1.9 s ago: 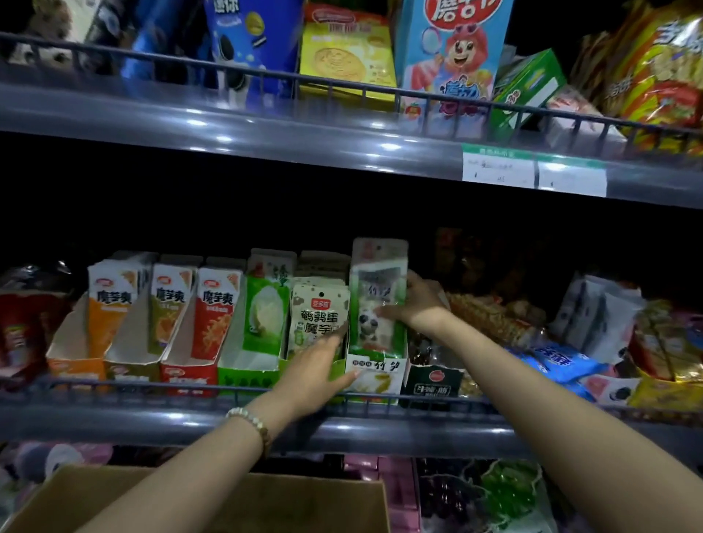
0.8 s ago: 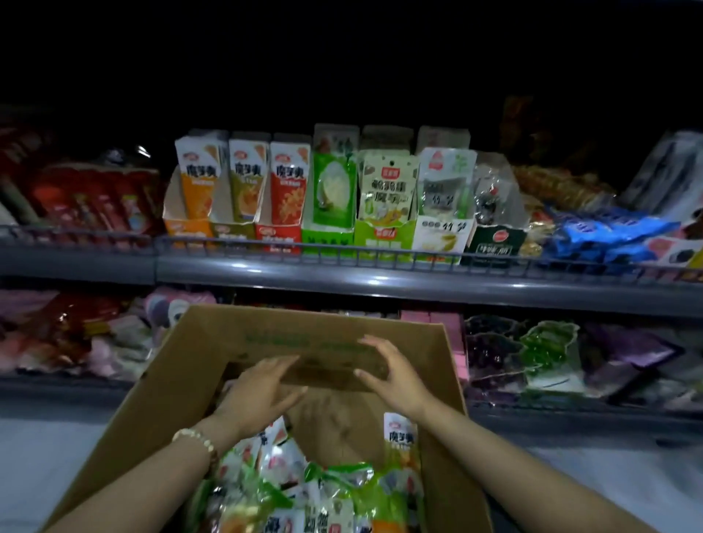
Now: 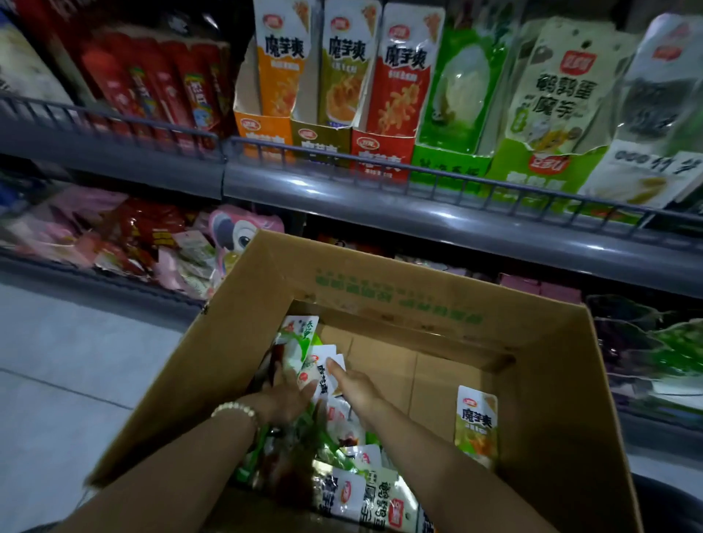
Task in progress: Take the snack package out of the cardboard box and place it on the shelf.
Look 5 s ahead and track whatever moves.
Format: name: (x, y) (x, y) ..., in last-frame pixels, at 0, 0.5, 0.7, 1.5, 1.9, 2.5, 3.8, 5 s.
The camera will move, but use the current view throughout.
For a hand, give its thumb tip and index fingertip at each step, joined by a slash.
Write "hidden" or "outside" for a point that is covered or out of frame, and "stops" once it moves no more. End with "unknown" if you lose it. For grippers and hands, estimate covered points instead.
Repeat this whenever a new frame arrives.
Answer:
pair of orange konjac snack packets: (327, 376) (342, 376) (380, 379) (453, 356) (425, 290) (464, 304) (342, 222) (286, 62)
yellow konjac snack packet: hidden hidden hidden (410, 434) (406, 352) (342, 297) (288, 254) (229, 100)
right hand: (328, 360)/(333, 375) (337, 373)/(343, 382) (385, 363)/(392, 379) (475, 288)/(466, 307) (452, 282)/(447, 270) (482, 274)/(476, 268) (372, 150)/(360, 125) (285, 48)/outside

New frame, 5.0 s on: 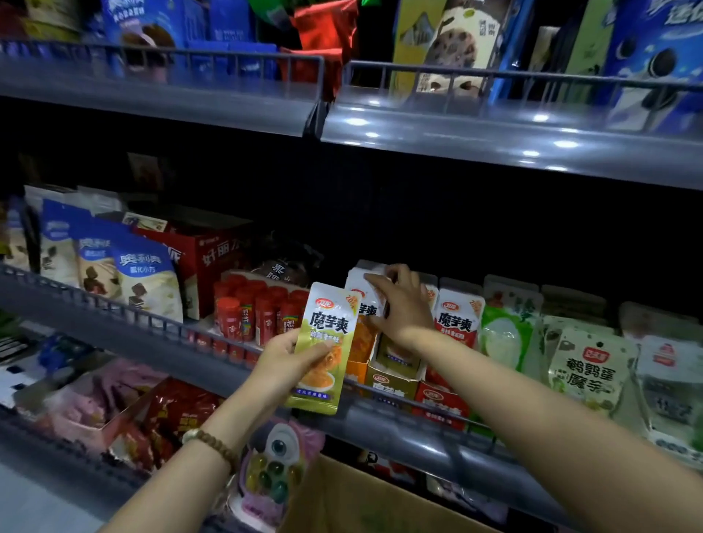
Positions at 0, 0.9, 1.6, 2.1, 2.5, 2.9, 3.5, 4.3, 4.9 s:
yellow konjac snack packet: (324, 348) (408, 321) stops
left hand: (332, 343)/(334, 339) (393, 365)/(382, 324) (413, 477)/(405, 422) outside outside outside outside outside outside
right hand: (366, 307)/(368, 268) (414, 296)/(418, 266) (474, 428)/(473, 366) outside outside outside outside outside outside

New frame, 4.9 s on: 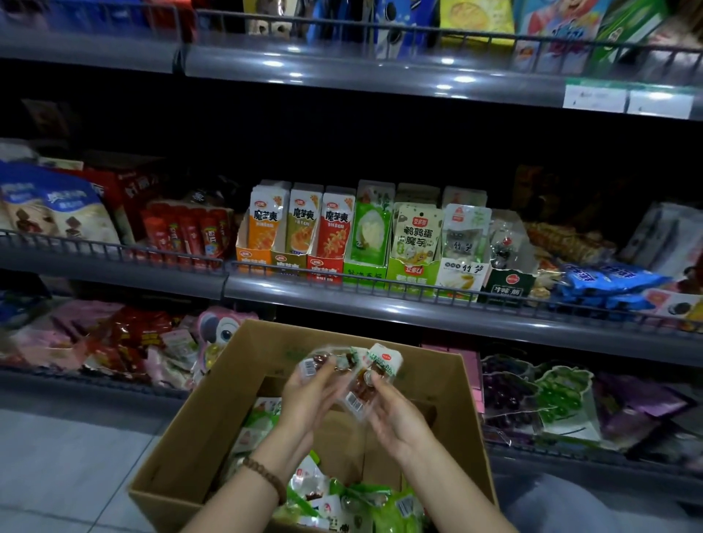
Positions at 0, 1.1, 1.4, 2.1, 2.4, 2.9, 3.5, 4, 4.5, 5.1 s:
small clear packet of brown meat snack: (369, 381) (456, 333) (510, 284) (499, 244) (494, 250) (504, 248) stops
small clear packet of brown meat snack: (330, 363) (440, 331) (494, 286) (498, 250) (494, 256) hidden hidden hidden hidden hidden
green spring bamboo shoot packet: hidden hidden hidden hidden hidden hidden hidden hidden (336, 487) (374, 436)
clear and green panda bamboo shoot packet: hidden hidden hidden hidden hidden hidden hidden hidden (373, 494) (391, 422)
left hand: (335, 361)/(325, 356) (443, 330)/(433, 332) (496, 282)/(484, 290) (498, 269)/(500, 247) (499, 270)/(502, 248) (493, 269)/(488, 238) (348, 393)/(339, 371) (327, 463)/(313, 450) (324, 437)/(316, 435) (356, 429)/(346, 373)
right hand: (365, 378)/(360, 375) (453, 324)/(456, 309) (508, 282)/(514, 260) (491, 251)/(488, 221) (486, 259)/(483, 224) (502, 245)/(505, 222) (379, 398)/(378, 374) (359, 485)/(372, 495) (358, 483)/(365, 479) (369, 410)/(376, 415)

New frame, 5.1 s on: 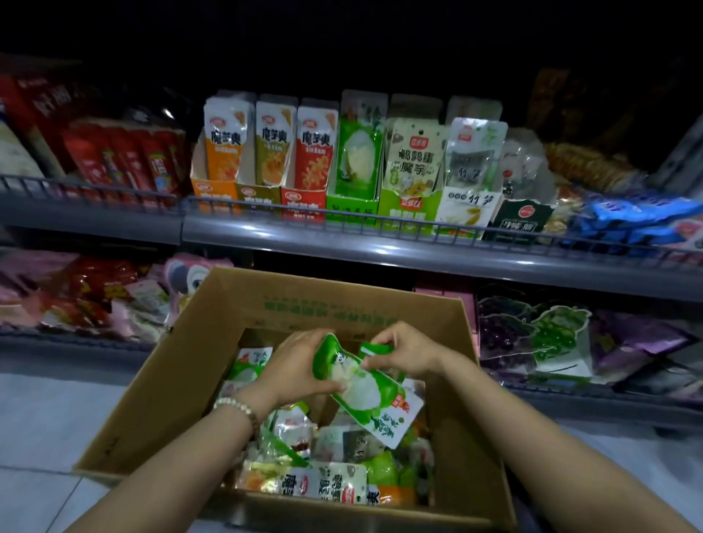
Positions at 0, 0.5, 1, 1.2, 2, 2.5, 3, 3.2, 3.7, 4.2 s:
green spring bamboo shoot packet: (366, 388) (307, 293) (316, 274) (322, 273) (355, 237) (405, 192) (400, 180) (377, 174) (364, 119) (359, 161)
clear and green panda bamboo shoot packet: (384, 374) (396, 300) (382, 273) (371, 272) (405, 256) (528, 97) (475, 159) stops
left hand: (346, 383)/(334, 323) (290, 304)/(288, 296) (306, 293)/(306, 275) (321, 294)/(320, 275) (383, 274)/(378, 257) (410, 200)/(406, 195) (404, 197)/(402, 194) (378, 190)/(380, 184) (346, 165)/(327, 151) (345, 194)/(333, 149)
right hand: (360, 363)/(368, 367) (428, 273)/(426, 272) (401, 282)/(402, 276) (375, 287)/(378, 264) (415, 257)/(409, 245) (526, 117)/(531, 106) (442, 136)/(450, 99) (406, 154)/(398, 105) (373, 96)/(375, 56) (378, 112)/(372, 102)

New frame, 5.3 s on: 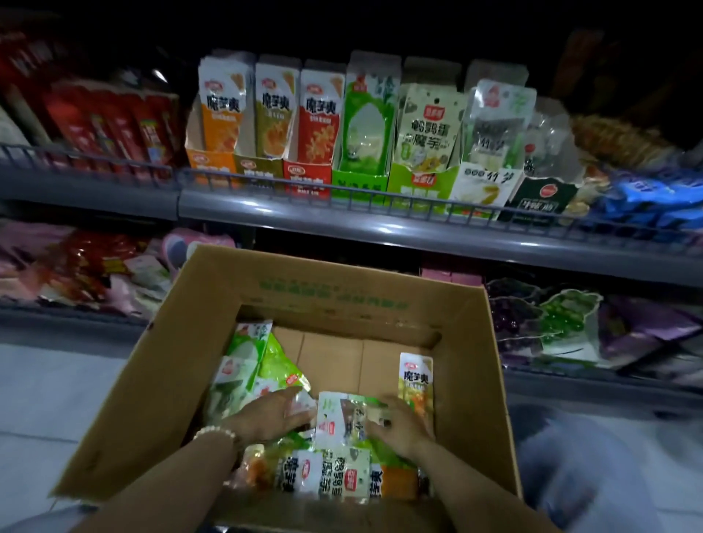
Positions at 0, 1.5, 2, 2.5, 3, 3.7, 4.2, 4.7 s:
green and white quail egg konjac packet: (387, 445) (323, 318) (359, 302) (409, 249) (452, 91) (426, 136) stops
clear and green panda bamboo shoot packet: (354, 421) (306, 303) (320, 275) (369, 222) (345, 166) (390, 148) (576, 65) (494, 141)
left hand: (325, 410)/(301, 383) (306, 289)/(342, 298) (360, 316)/(350, 290) (404, 260)/(398, 233) (357, 154)/(354, 154) (388, 140)/(379, 136) (471, 129)/(455, 112) (470, 132)/(470, 125)
right hand: (362, 421)/(376, 394) (305, 363)/(316, 304) (379, 297)/(371, 289) (418, 241)/(427, 192) (469, 76)/(491, 28) (445, 96)/(451, 87) (583, 73)/(598, 55) (511, 118)/(521, 101)

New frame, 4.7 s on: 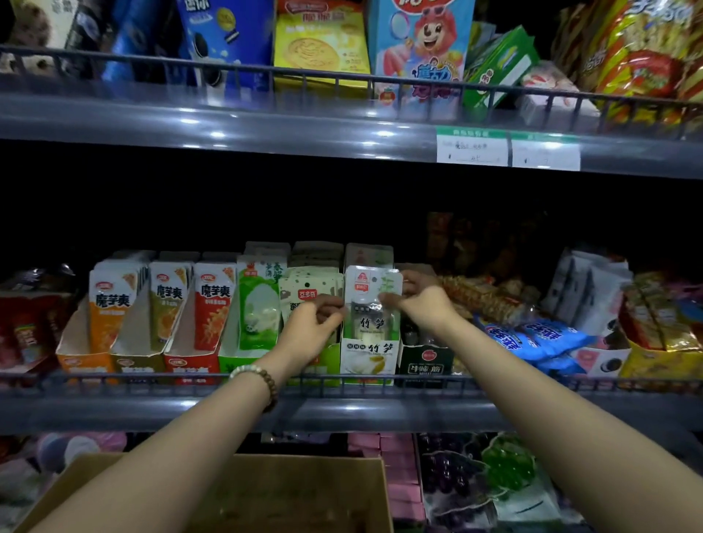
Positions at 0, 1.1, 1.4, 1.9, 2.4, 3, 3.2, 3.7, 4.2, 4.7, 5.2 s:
green and white quail egg konjac packet: hidden outside outside outside outside outside outside (239, 493) (261, 514) (254, 486) (350, 306)
bunch of yellow and orange konjac packets: hidden hidden hidden hidden outside outside outside outside outside (183, 498) (194, 400)
left hand: (345, 310)/(346, 303) outside outside outside outside outside outside outside/(215, 520) (137, 505)/(153, 487) (197, 485)/(183, 449) (194, 380)/(186, 361)
right hand: (378, 296)/(384, 281) outside outside outside outside outside outside (244, 500)/(254, 494) (270, 520)/(273, 502) (269, 491)/(276, 477) (371, 300)/(376, 280)

